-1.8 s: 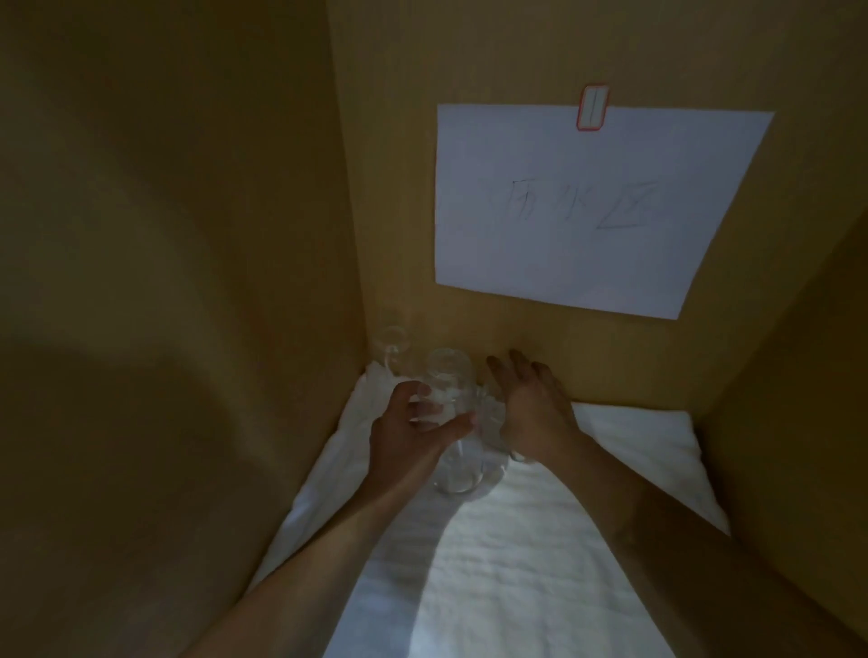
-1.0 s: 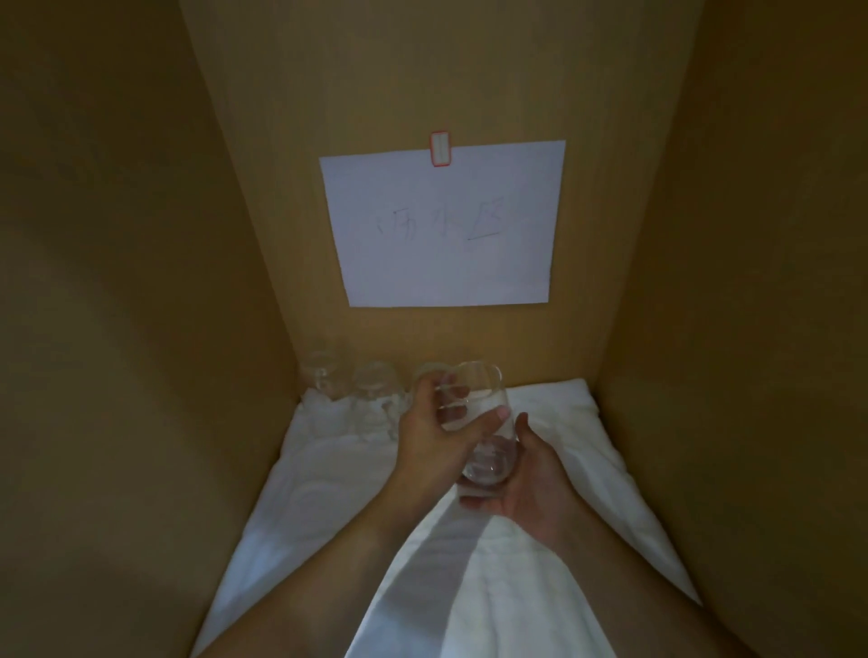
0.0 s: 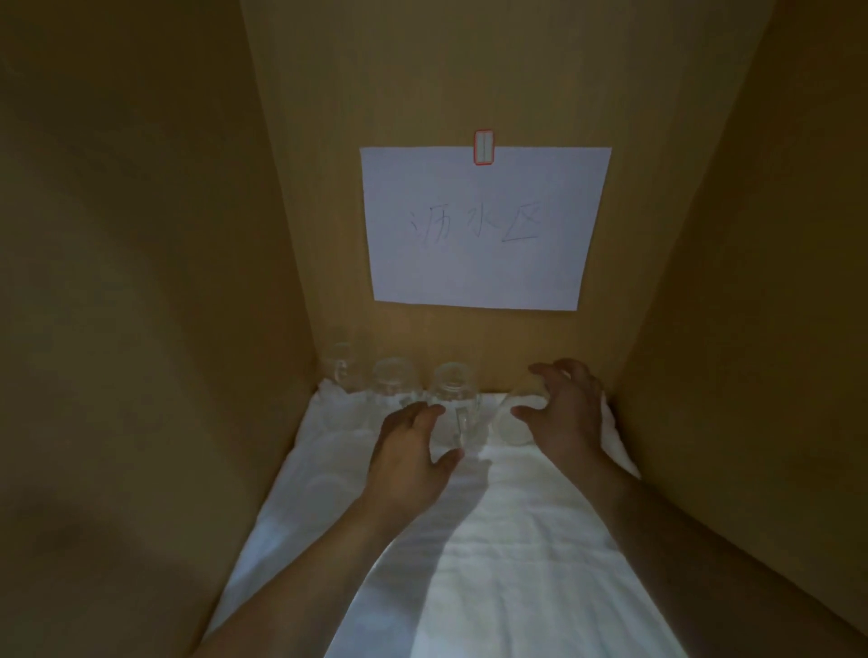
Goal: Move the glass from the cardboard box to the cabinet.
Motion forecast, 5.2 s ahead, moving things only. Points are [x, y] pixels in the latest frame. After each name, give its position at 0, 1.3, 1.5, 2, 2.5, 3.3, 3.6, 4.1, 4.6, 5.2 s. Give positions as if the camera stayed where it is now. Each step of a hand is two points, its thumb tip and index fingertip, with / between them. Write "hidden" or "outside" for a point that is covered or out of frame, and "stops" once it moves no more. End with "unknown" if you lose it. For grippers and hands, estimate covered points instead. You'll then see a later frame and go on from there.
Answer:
tall clear drinking glass: [532, 404] [515, 390] [515, 390] [515, 390] [515, 390] [515, 390] [515, 390] [515, 390] hidden hidden
left hand: [461, 444]/[439, 402] [469, 417]/[458, 363] [467, 416]/[451, 363] [470, 455]/[444, 396] [420, 553]/[385, 486] outside outside outside outside outside
right hand: [515, 408]/[531, 369] [491, 400]/[505, 343] [494, 410]/[510, 355] [497, 464]/[514, 406] [446, 540]/[457, 470] outside/[372, 624] outside outside outside outside

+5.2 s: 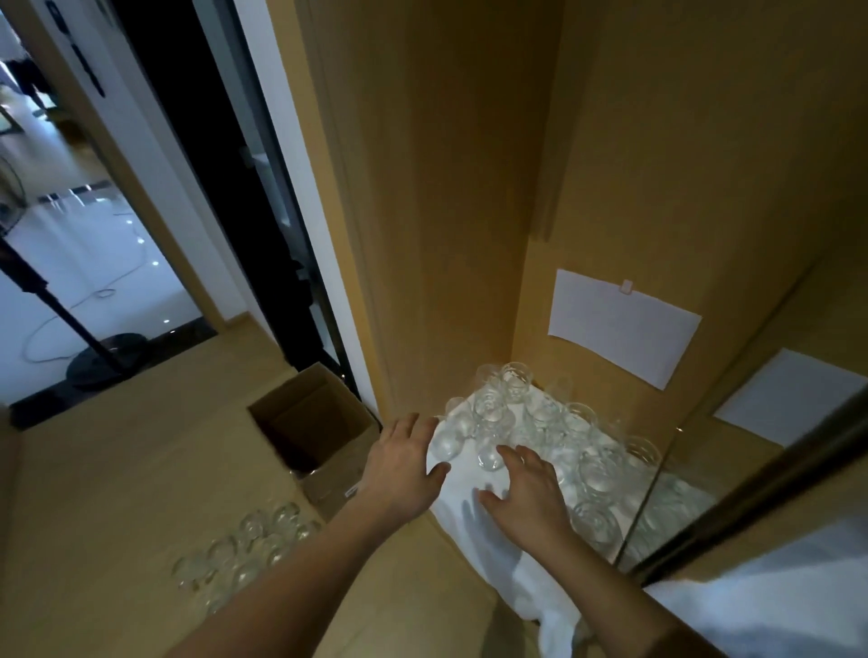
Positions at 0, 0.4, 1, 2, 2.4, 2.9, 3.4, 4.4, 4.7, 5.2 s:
tall clear drinking glass: [490, 449] [490, 449] [490, 449] [490, 449] [490, 449] [487, 456] [494, 449] [589, 259] [605, 193] [595, 189]
tall clear drinking glass: [445, 441] [445, 441] [445, 441] [445, 441] [445, 441] [438, 440] [441, 428] [525, 219] [526, 154] [477, 142]
left hand: [450, 459]/[435, 414] [452, 443]/[443, 405] [436, 405]/[440, 379] [442, 431]/[437, 402] [442, 443]/[436, 412] [440, 448]/[439, 420] [443, 438]/[443, 410] [540, 197]/[523, 176] [543, 105]/[531, 87] [477, 52]/[504, 47]
right hand: [480, 486]/[500, 442] [483, 465]/[503, 435] [461, 439]/[497, 424] [478, 435]/[502, 429] [470, 437]/[495, 423] [488, 455]/[495, 430] [477, 445]/[502, 426] [565, 227]/[629, 218] [580, 123]/[646, 120] [565, 59]/[676, 81]

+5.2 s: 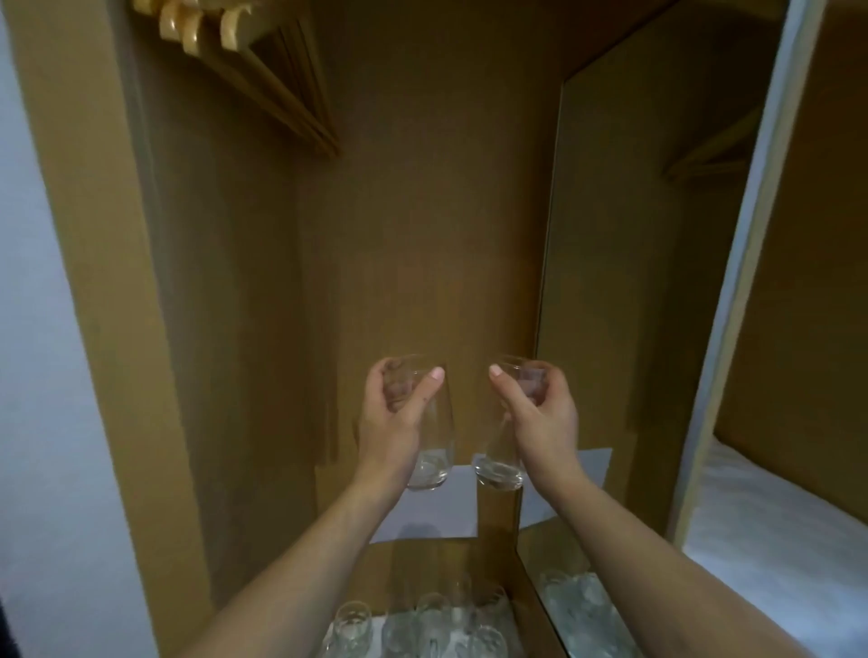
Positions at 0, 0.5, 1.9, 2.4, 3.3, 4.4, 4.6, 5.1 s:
tall clear drinking glass: [506, 425] [600, 447] outside outside [818, 500] [781, 468] [753, 445] [704, 428]
tall clear drinking glass: [423, 423] [508, 441] outside [816, 491] [759, 495] [728, 479] [711, 459] [694, 453]
left hand: [441, 373]/[413, 357] [534, 376]/[496, 361] outside [836, 427]/[796, 434] [788, 462]/[738, 460] [762, 466]/[713, 450] [746, 445]/[698, 435] [722, 437]/[679, 432]
right hand: [498, 368]/[520, 361] [596, 381]/[602, 380] outside outside [787, 474]/[798, 466] [770, 477]/[779, 457] [743, 460]/[756, 433] [702, 442]/[701, 407]

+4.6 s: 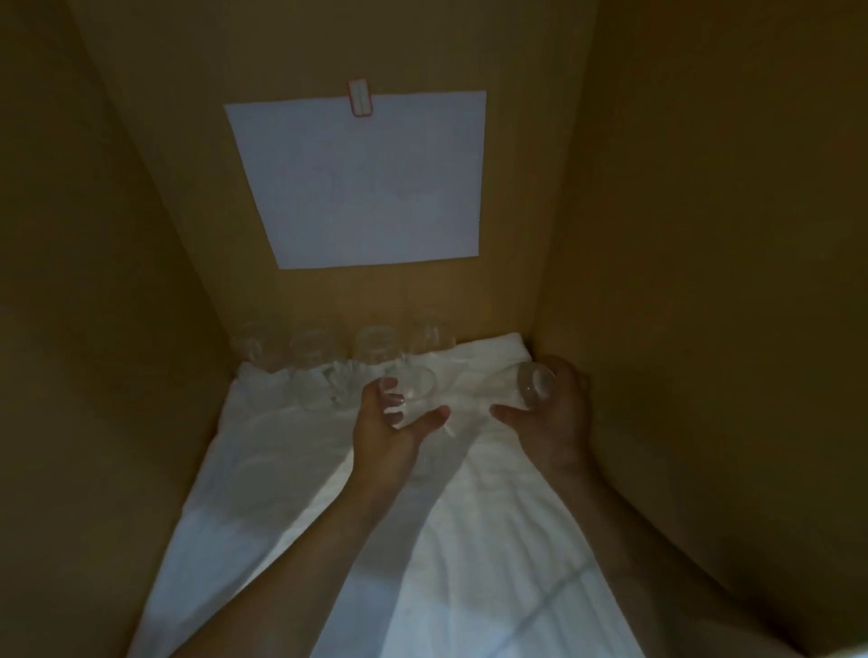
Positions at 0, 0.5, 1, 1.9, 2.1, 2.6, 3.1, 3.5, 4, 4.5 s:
tall clear drinking glass: [513, 387] [479, 351] [484, 341] stops
tall clear drinking glass: [415, 418] [412, 396] [414, 394] [399, 425] [381, 429] [281, 390] [242, 389] [248, 404] stops
left hand: [447, 408]/[403, 380] [436, 385]/[398, 366] [443, 382]/[407, 363] [415, 408]/[369, 379] [368, 430]/[314, 404] [300, 500]/[266, 466] [299, 498]/[284, 466] [311, 510]/[291, 480] [390, 530]/[372, 485] outside/[395, 596]
right hand: [488, 410]/[533, 363] [468, 369]/[485, 313] [457, 356]/[492, 296] [427, 430]/[410, 424] [401, 428]/[398, 411] [272, 430]/[266, 361] [237, 421]/[220, 361] [257, 422]/[253, 350] [388, 481]/[399, 405] [454, 647]/[467, 529]

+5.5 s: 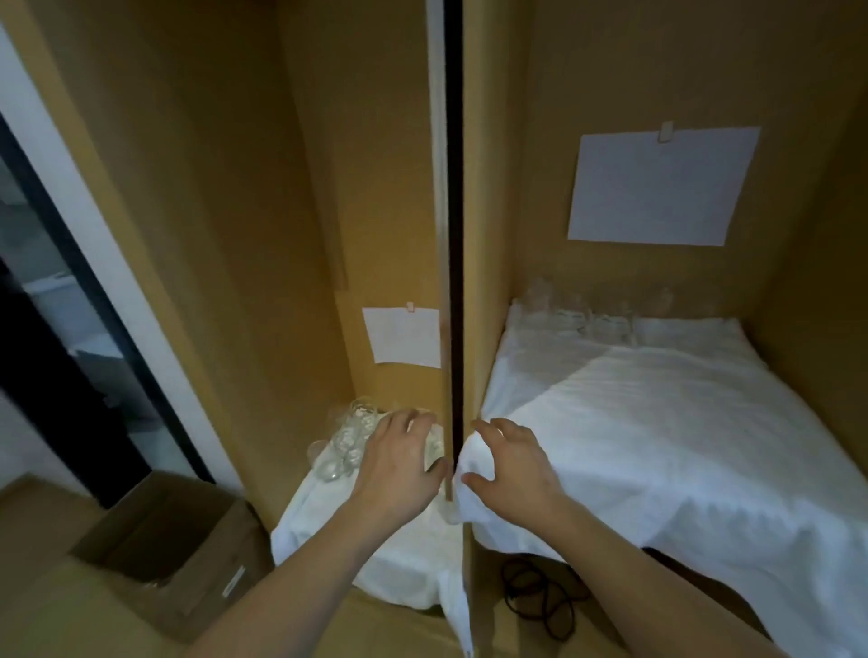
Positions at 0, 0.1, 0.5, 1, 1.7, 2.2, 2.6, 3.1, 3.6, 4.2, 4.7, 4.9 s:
tall clear drinking glass: [324, 461] [324, 461] [324, 461] [324, 461] [324, 461] [324, 461] [324, 461] [321, 462] [313, 464] [307, 425] [314, 355] [312, 323]
dimpled glass mug with red sticker: [349, 444] [349, 444] [349, 444] [349, 444] [349, 444] [349, 444] [349, 444] [349, 444] [340, 441] [346, 416] [356, 357] [362, 329]
left hand: [448, 453]/[433, 413] [413, 458]/[398, 419] [303, 477]/[292, 442] [279, 470]/[263, 446] [310, 431]/[296, 418] [313, 435]/[304, 420] [320, 449]/[304, 431] [329, 468]/[314, 440] [318, 463]/[312, 447] [311, 434]/[310, 409] [323, 354]/[307, 335] [321, 323]/[303, 303]
right hand: [462, 469]/[474, 417] [428, 474]/[441, 423] [342, 490]/[363, 446] [311, 476]/[330, 443] [348, 448]/[366, 436] [344, 454]/[365, 449] [333, 460]/[349, 462] [332, 468]/[337, 465] [330, 467]/[335, 465] [340, 433]/[344, 433] [347, 358]/[352, 367] [357, 328]/[355, 338]

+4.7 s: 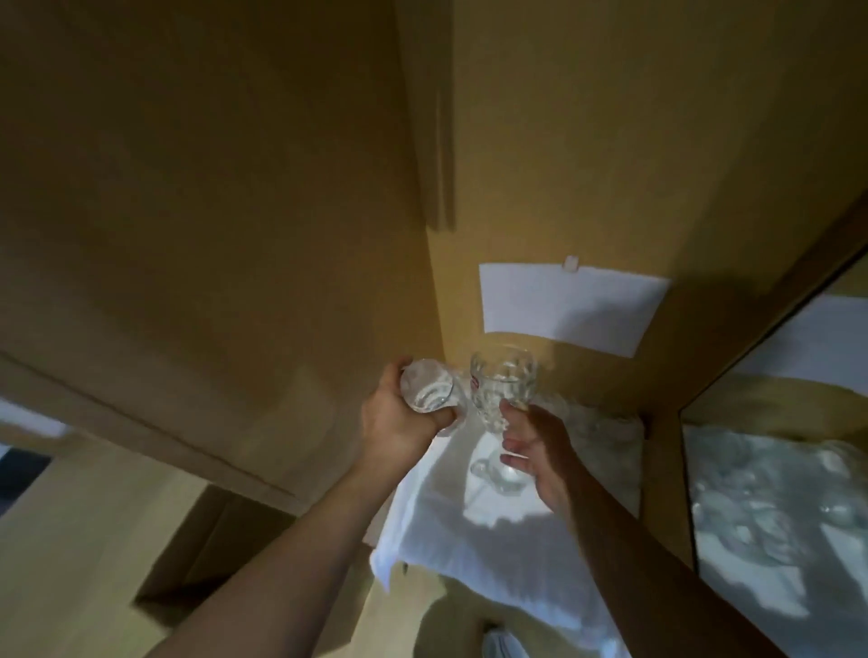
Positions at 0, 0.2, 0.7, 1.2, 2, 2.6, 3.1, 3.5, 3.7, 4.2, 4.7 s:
tall clear drinking glass: [433, 393] [438, 360] [457, 356] [489, 586] hidden hidden hidden hidden outside outside outside
dimpled glass mug with red sticker: [502, 387] [521, 347] [597, 309] [747, 507] hidden hidden hidden outside outside outside outside
left hand: [458, 410]/[417, 360] [466, 376]/[420, 325] [498, 355]/[449, 240] outside/[514, 409] unknown
right hand: [495, 401]/[503, 414] [524, 363]/[522, 382] [644, 352]/[595, 362] outside unknown

